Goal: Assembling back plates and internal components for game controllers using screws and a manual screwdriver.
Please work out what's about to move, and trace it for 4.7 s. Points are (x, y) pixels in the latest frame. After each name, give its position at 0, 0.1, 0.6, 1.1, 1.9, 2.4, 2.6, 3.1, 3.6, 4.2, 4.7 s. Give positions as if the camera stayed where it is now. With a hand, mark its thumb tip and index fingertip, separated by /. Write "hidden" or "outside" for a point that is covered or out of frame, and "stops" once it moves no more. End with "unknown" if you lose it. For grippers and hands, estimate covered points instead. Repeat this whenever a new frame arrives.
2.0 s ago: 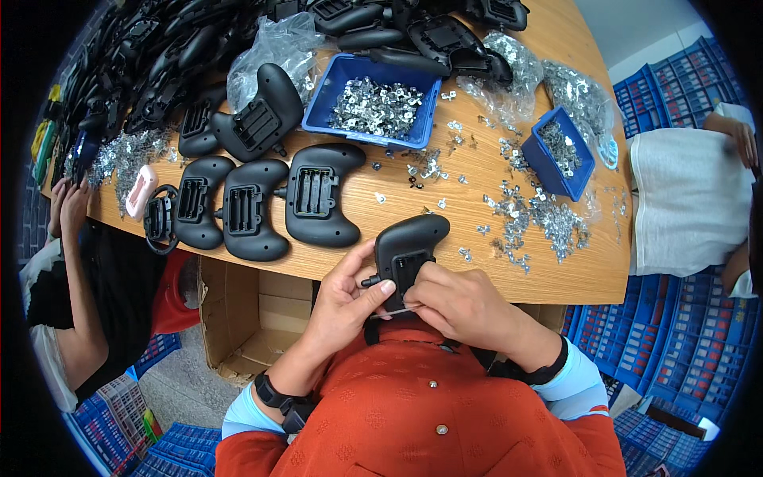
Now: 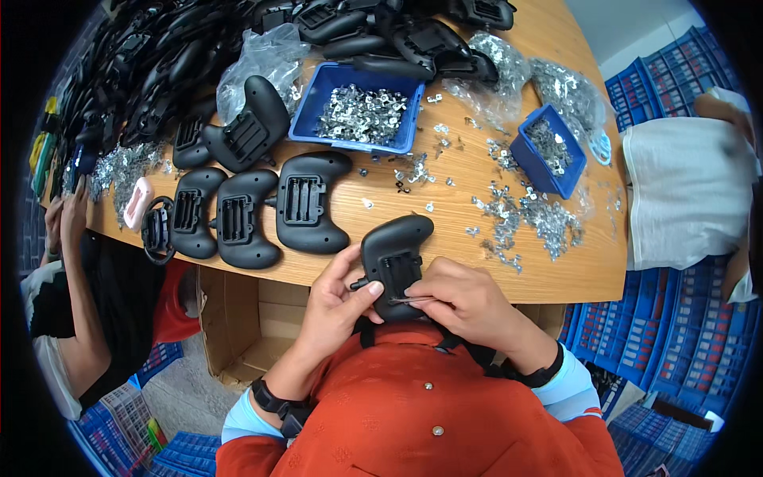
small blue-handled screwdriver: (426, 299) (419, 301) (423, 310) (432, 326) (421, 313) (423, 315) (421, 318) stops
left hand: (379, 284)/(370, 242) (380, 285)/(370, 242) (380, 284)/(371, 242) (381, 286)/(371, 243) (380, 286)/(370, 243) (382, 288)/(369, 241) (392, 300)/(367, 239) (399, 306)/(378, 254) stops
right hand: (417, 305)/(416, 296) (411, 306)/(411, 299) (420, 308)/(417, 300) (424, 310)/(421, 304) (420, 305)/(417, 295) (418, 322)/(414, 291) stops

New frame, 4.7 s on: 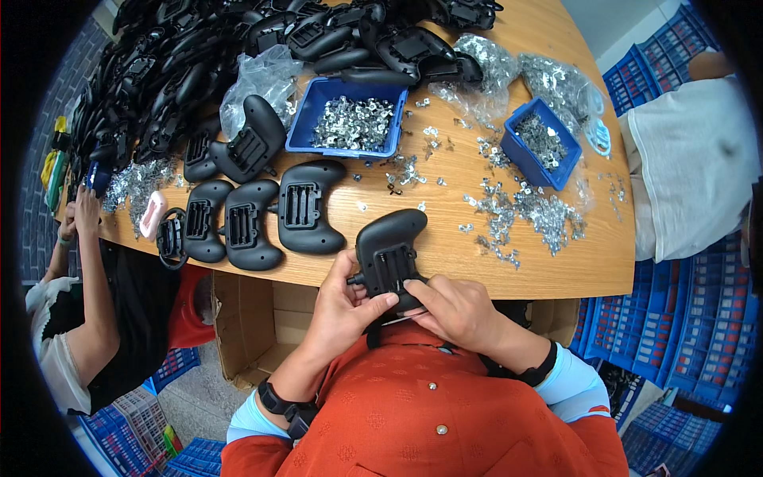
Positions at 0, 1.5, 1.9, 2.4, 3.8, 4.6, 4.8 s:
black game controller back plate: (389, 260) (408, 310) (408, 309) (394, 267) (394, 269) (392, 256) (393, 255)
small blue-handled screwdriver: (414, 316) (485, 284) (484, 285) (481, 284) (478, 282) (453, 272) (434, 288)
left hand: (397, 299)/(377, 255) (365, 316)/(374, 307) (369, 317)/(378, 310) (383, 300)/(360, 267) (384, 299)/(362, 254) (385, 292)/(360, 245) (386, 291)/(359, 242)
right hand: (417, 315)/(411, 285) (459, 279)/(465, 258) (457, 281)/(463, 260) (454, 282)/(460, 261) (457, 281)/(460, 268) (460, 281)/(452, 265) (452, 301)/(441, 282)

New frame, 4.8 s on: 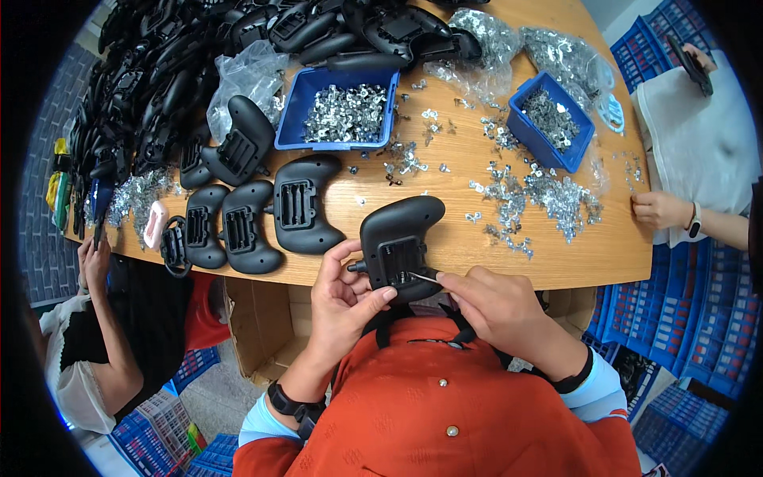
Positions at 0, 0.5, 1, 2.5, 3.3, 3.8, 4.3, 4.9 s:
black game controller back plate: (397, 250) (423, 285) (418, 301) (392, 230) (398, 241) (398, 242) (408, 243) (411, 244)
small blue-handled screwdriver: (441, 284) (527, 260) (411, 273) (481, 272) (447, 263) (414, 283) (411, 278) (416, 276)
left hand: (391, 288)/(361, 238) (389, 304)/(386, 283) (395, 312)/(398, 299) (383, 264)/(377, 244) (390, 278)/(375, 253) (393, 281)/(379, 256) (401, 284)/(386, 254) (402, 284)/(389, 252)
right hand: (460, 297)/(448, 278) (517, 275)/(516, 261) (418, 282)/(408, 269) (459, 279)/(461, 254) (451, 278)/(449, 260) (429, 290)/(418, 267) (426, 273)/(426, 268) (428, 274)/(432, 272)

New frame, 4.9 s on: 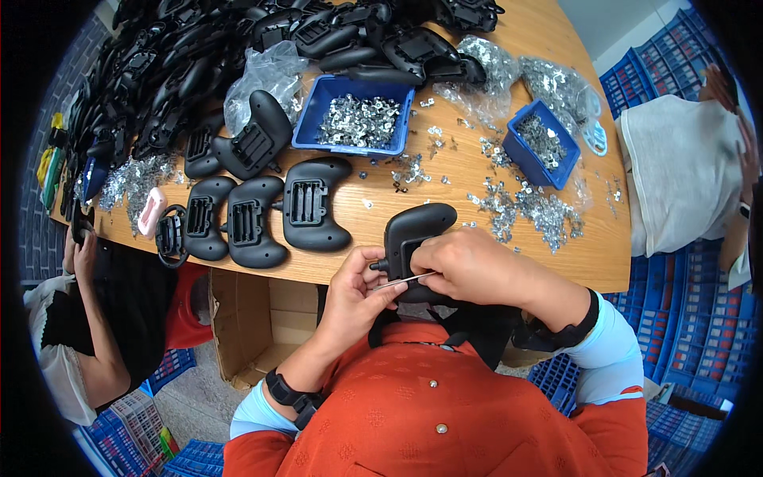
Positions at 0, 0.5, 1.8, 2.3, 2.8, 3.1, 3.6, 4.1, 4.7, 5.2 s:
black game controller back plate: (411, 248) (413, 255) (416, 258) stops
small blue-handled screwdriver: (416, 277) (495, 191) (451, 196) (462, 204) (480, 213) (475, 217) (417, 255) (433, 237) (423, 245) (432, 242)
small metal battery contact: hidden hidden (446, 217) (456, 223) (467, 228) (468, 223) (443, 228) (415, 233) (415, 237) (415, 240)
left hand: (402, 285)/(390, 255) (399, 279)/(388, 249) (402, 281)/(379, 231) (401, 279)/(381, 231) (399, 280)/(380, 235) (401, 278)/(381, 234) stops
right hand: (428, 276)/(431, 274) (477, 209)/(480, 203) (448, 210)/(450, 209) (459, 219)/(465, 214) (479, 222)/(482, 217) (467, 229)/(471, 223) (424, 251)/(426, 239) (426, 242)/(421, 228) (425, 249)/(415, 236) (427, 245)/(425, 238)

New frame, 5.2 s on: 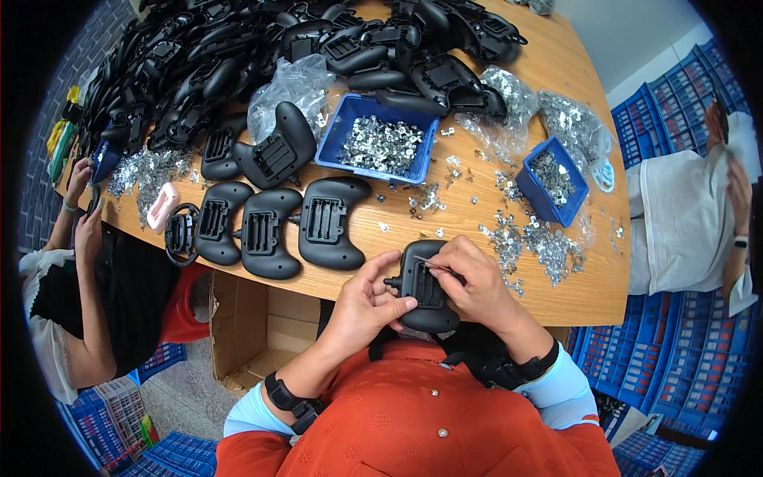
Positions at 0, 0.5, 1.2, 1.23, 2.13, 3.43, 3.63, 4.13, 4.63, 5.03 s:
small blue-handled screwdriver: (442, 268) (447, 267) (433, 274) (433, 274) (448, 272) (450, 273) (445, 271) (444, 274) (494, 252) (480, 279)
left hand: (412, 303)/(398, 255) (413, 303)/(399, 254) (411, 302)/(400, 253) (412, 302)/(400, 253) (410, 301)/(397, 254) (413, 301)/(401, 255) (413, 295)/(397, 254) (412, 298)/(401, 254) (407, 301)/(398, 251) (419, 286)/(410, 252)
right hand: (438, 271)/(436, 264) (443, 271)/(439, 259) (438, 274)/(438, 267) (437, 274)/(438, 267) (466, 291)/(454, 267) (465, 292)/(455, 274) (464, 289)/(455, 271) (459, 292)/(450, 272) (482, 259)/(485, 243) (456, 277)/(447, 264)

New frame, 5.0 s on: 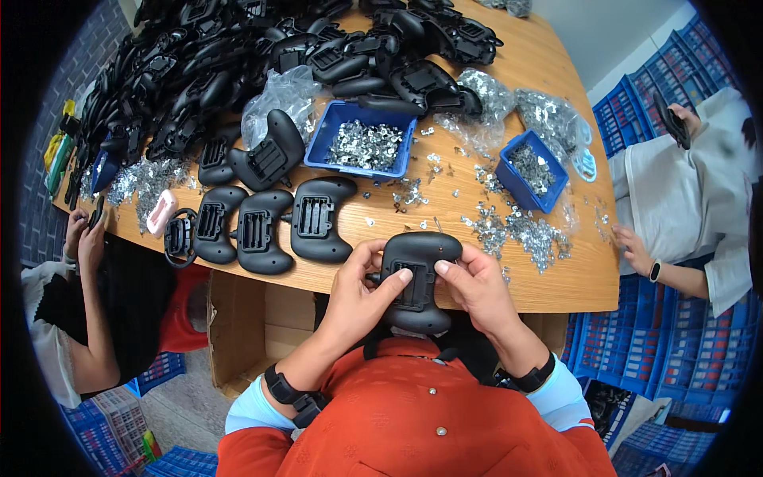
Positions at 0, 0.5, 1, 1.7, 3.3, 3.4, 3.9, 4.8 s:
black game controller back plate: (414, 281) (384, 290) (356, 295) (358, 293) (407, 248) (405, 248) (412, 253) (411, 252)
small blue-handled screwdriver: (463, 265) (471, 254) (411, 277) (412, 276) (520, 270) (520, 270) (521, 271) (425, 274)
small metal battery contact: hidden hidden hidden hidden (504, 281) (504, 281) (494, 272) (420, 277)
left hand: (405, 275)/(395, 244) (375, 262)/(398, 259) (348, 260)/(385, 266) (354, 261)/(376, 282) (393, 272)/(375, 223) (393, 273)/(375, 224) (395, 275)/(383, 228) (400, 274)/(388, 229)
right hand: (439, 264)/(430, 253) (447, 265)/(437, 268) (405, 286)/(400, 270) (401, 285)/(408, 277) (508, 272)/(512, 265) (508, 273)/(513, 266) (502, 274)/(503, 270) (430, 283)/(430, 276)

